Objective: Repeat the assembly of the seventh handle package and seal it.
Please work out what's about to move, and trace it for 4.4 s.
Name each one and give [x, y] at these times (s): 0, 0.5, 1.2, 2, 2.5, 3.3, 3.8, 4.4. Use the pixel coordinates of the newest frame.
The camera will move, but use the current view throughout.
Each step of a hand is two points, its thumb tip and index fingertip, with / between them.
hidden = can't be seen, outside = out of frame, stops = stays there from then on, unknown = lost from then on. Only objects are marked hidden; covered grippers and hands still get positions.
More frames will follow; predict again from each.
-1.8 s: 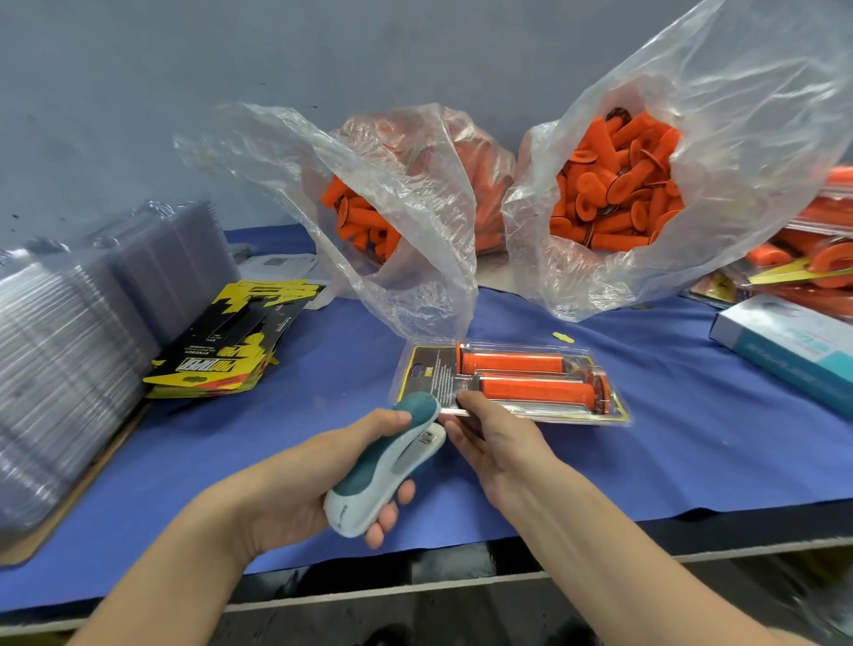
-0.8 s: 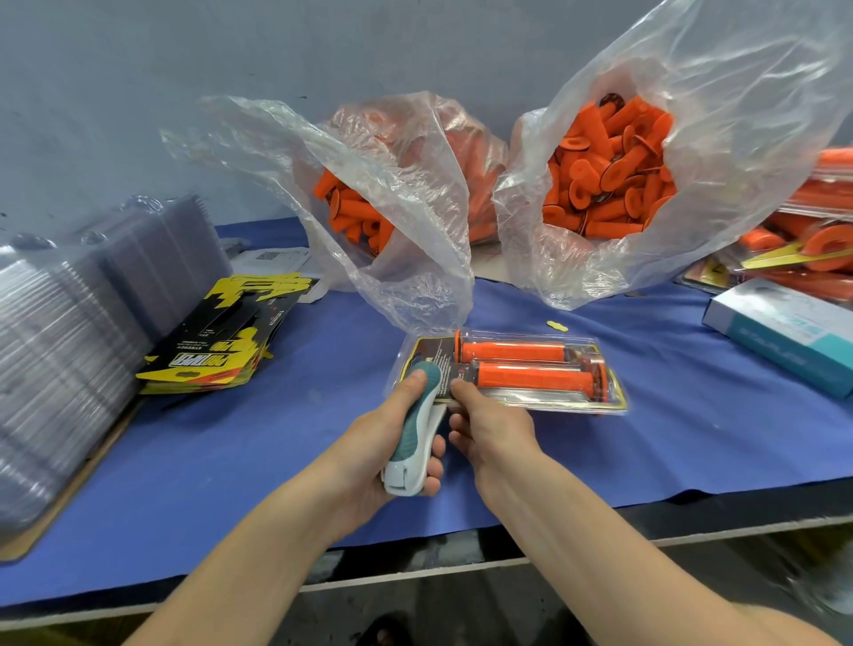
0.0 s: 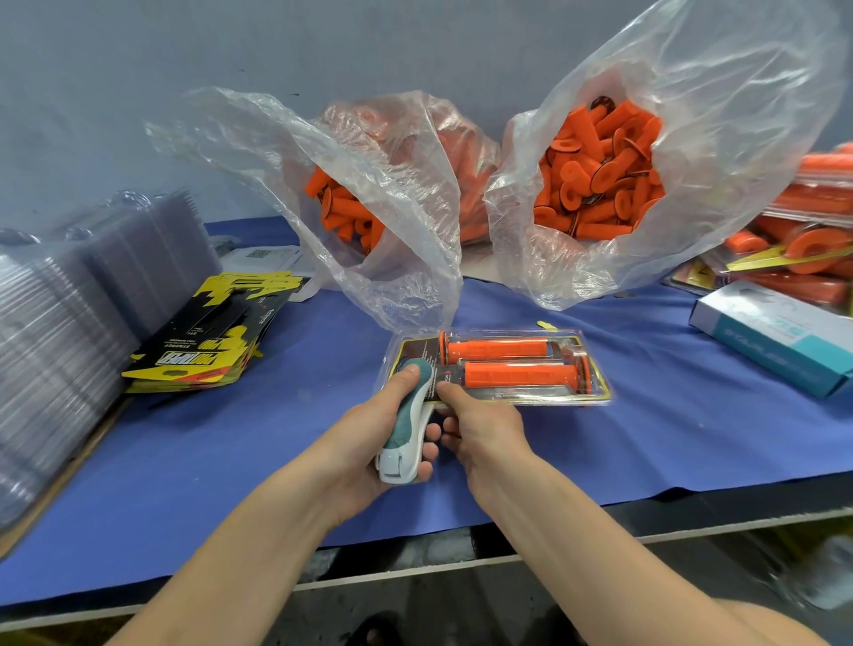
teal and white stapler: [408, 424] [406, 429] [402, 441] [288, 384] [319, 379] stops
blister pack of two orange grips: [498, 368] [492, 370] [496, 374] [486, 374] [486, 381] [476, 384] [482, 279] [639, 287]
left hand: [427, 365]/[447, 414] [427, 364]/[445, 408] [431, 374]/[449, 419] [305, 382]/[271, 355] [419, 396]/[418, 404] [392, 379]/[397, 386] [412, 224]/[407, 233] [553, 215]/[569, 261]
right hand: [434, 386]/[435, 403] [408, 359]/[408, 402] [405, 369]/[409, 410] [411, 384]/[397, 399] [431, 411]/[421, 419] [423, 411]/[414, 414] [457, 374]/[500, 321] [688, 286]/[660, 287]

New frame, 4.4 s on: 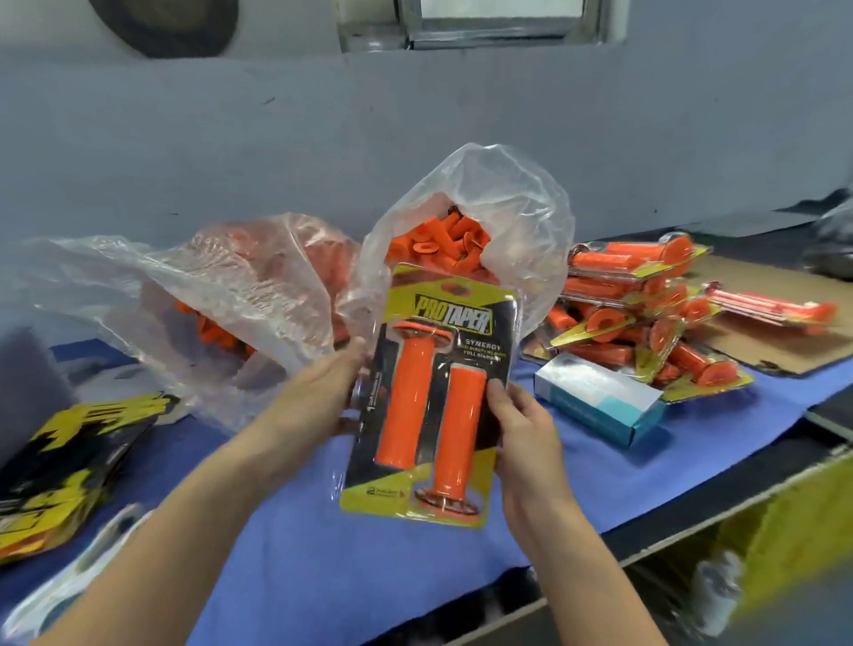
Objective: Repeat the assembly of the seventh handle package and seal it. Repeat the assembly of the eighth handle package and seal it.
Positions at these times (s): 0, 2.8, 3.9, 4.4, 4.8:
blister pack of two orange grips: [431, 396] [621, 247] [621, 247] hidden hidden
left hand: [366, 337]/[391, 371] [558, 295]/[569, 314] [231, 425]/[256, 435] [95, 407]/[110, 423] outside
right hand: [486, 381]/[468, 384] [580, 348]/[562, 341] [403, 402]/[395, 372] [191, 474]/[172, 441] [128, 498]/[106, 463]

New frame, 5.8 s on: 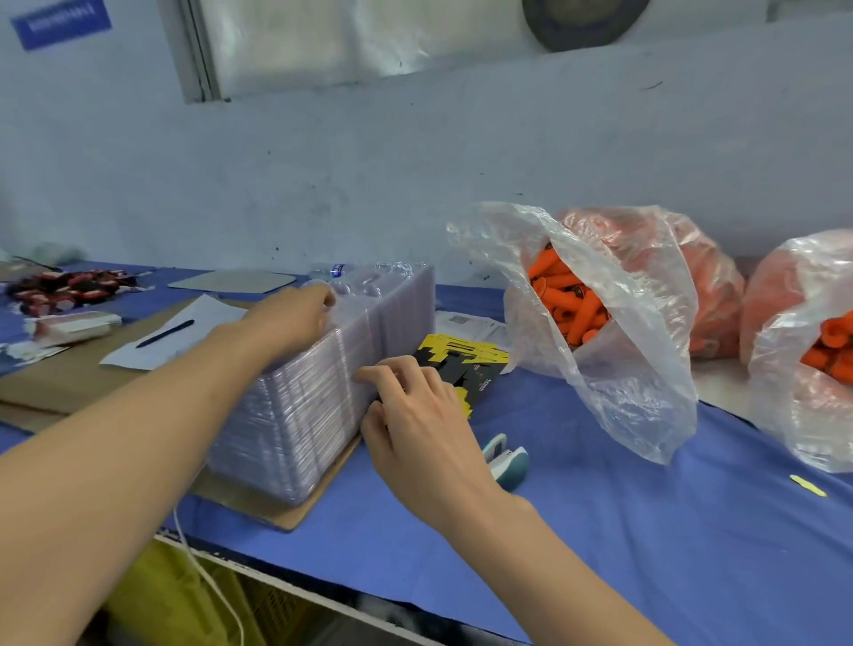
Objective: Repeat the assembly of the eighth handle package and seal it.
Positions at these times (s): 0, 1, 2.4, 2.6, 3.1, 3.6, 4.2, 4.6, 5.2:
clear plastic clamshell: hidden [308, 299] [618, 136] [659, 266] outside [817, 547] [780, 540] [740, 529] [725, 524]
left hand: [326, 313]/[329, 300] [315, 295]/[322, 288] [385, 175]/[413, 167] [500, 266]/[522, 263] [574, 390]/[586, 408] [550, 457]/[550, 448] [535, 435]/[527, 406] [653, 497]/[629, 444] [640, 495]/[625, 451]
right hand: [375, 406]/[357, 374] [302, 405]/[308, 339] [617, 218]/[575, 245] [735, 286]/[713, 272] outside outside outside [677, 494]/[678, 448] [702, 499]/[699, 462]

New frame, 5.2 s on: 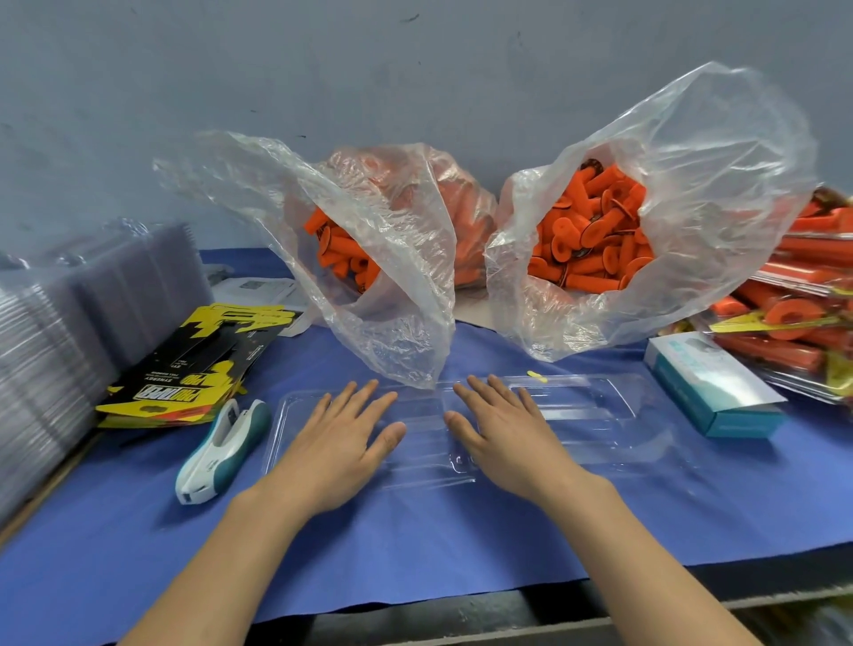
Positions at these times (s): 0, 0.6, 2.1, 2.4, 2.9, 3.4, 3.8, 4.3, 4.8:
clear plastic clamshell: [469, 429] [492, 428] stops
black and yellow insert card: [200, 361] [200, 361] [226, 348] [215, 338] [15, 222] [236, 283] [365, 361] [439, 387] [380, 347]
left hand: [399, 425]/[393, 386] [233, 393]/[204, 377] [177, 366]/[192, 373] [157, 346]/[163, 357] outside [150, 256]/[159, 268] [259, 315]/[258, 346] [318, 392]/[335, 392] [272, 312]/[273, 302]
right hand: [449, 412]/[454, 380] [417, 382]/[416, 350] [202, 418]/[211, 366] [182, 438]/[192, 400] [184, 418]/[201, 411] [311, 263]/[285, 263] [454, 331]/[440, 329] [541, 390]/[527, 393] [484, 369]/[479, 365]

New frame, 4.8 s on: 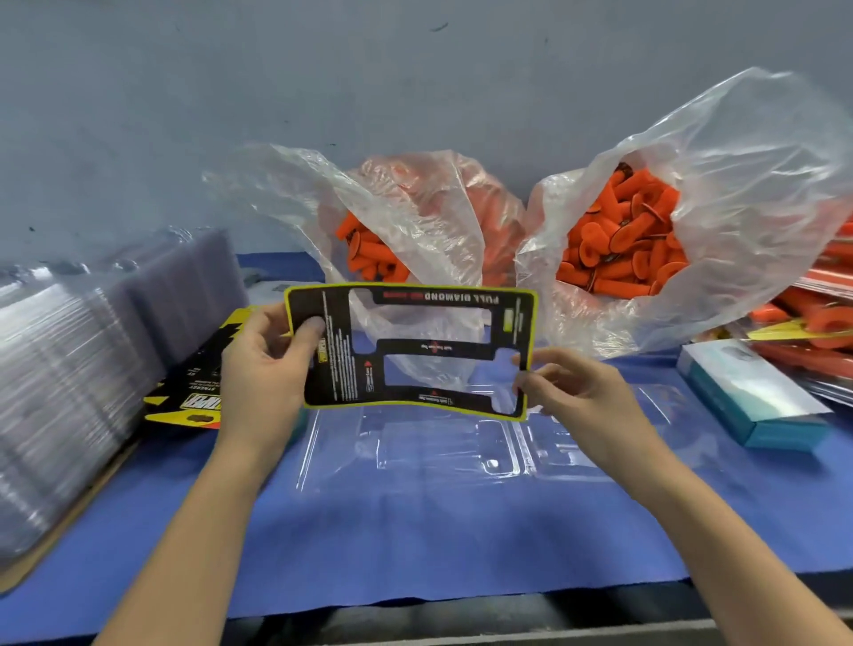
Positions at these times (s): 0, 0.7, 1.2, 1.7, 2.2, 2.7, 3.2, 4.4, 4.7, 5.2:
black and yellow insert card: [413, 350] [405, 427] [421, 429] [416, 434] [412, 436] [408, 435] [410, 437] [419, 429] [417, 427] [398, 429]
left hand: [314, 316]/[316, 307] [322, 382]/[322, 383] [342, 384]/[338, 391] [338, 405]/[322, 387] [343, 418]/[339, 403] [343, 471]/[318, 415] [377, 413]/[364, 369] [392, 433]/[373, 386] [392, 428]/[379, 383] [492, 477]/[499, 465]
right hand: [518, 374]/[513, 370] [511, 402]/[502, 388] [507, 415]/[497, 403] [506, 424]/[493, 410] [412, 438]/[419, 387] [406, 456]/[422, 392] [405, 463]/[422, 392] [500, 419]/[486, 387] [497, 420]/[482, 396] [495, 421]/[478, 397]

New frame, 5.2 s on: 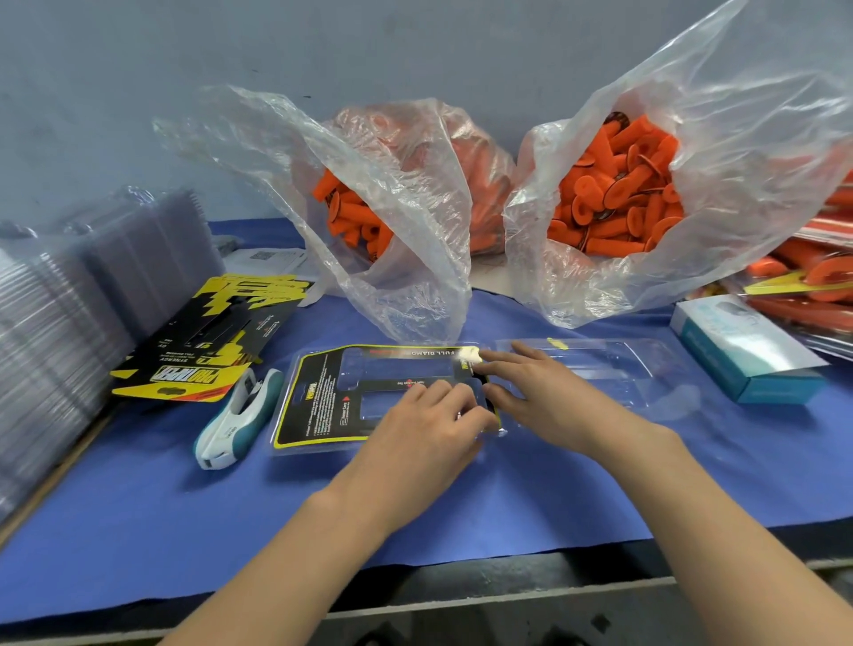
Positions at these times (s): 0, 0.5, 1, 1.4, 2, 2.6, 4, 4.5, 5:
black and yellow insert card: [382, 396] [383, 395] [403, 396] [402, 394] [400, 396] [402, 394] hidden [415, 431] [415, 431]
orange rubber grip: hidden hidden hidden hidden hidden hidden [595, 193] [609, 180] [578, 239]
left hand: [481, 440]/[487, 429] [485, 441]/[497, 426] [336, 371]/[338, 358] [341, 388]/[340, 366] [332, 388]/[336, 369] [335, 390]/[336, 370] [593, 192]/[584, 179] [608, 145]/[591, 153] [547, 222]/[550, 235]
right hand: [484, 384]/[466, 360] [485, 381]/[469, 362] [483, 349]/[467, 333] [478, 368]/[460, 359] [483, 383]/[457, 367] [486, 377]/[464, 363] [650, 231]/[645, 219] [653, 254]/[651, 239] [620, 259]/[610, 250]

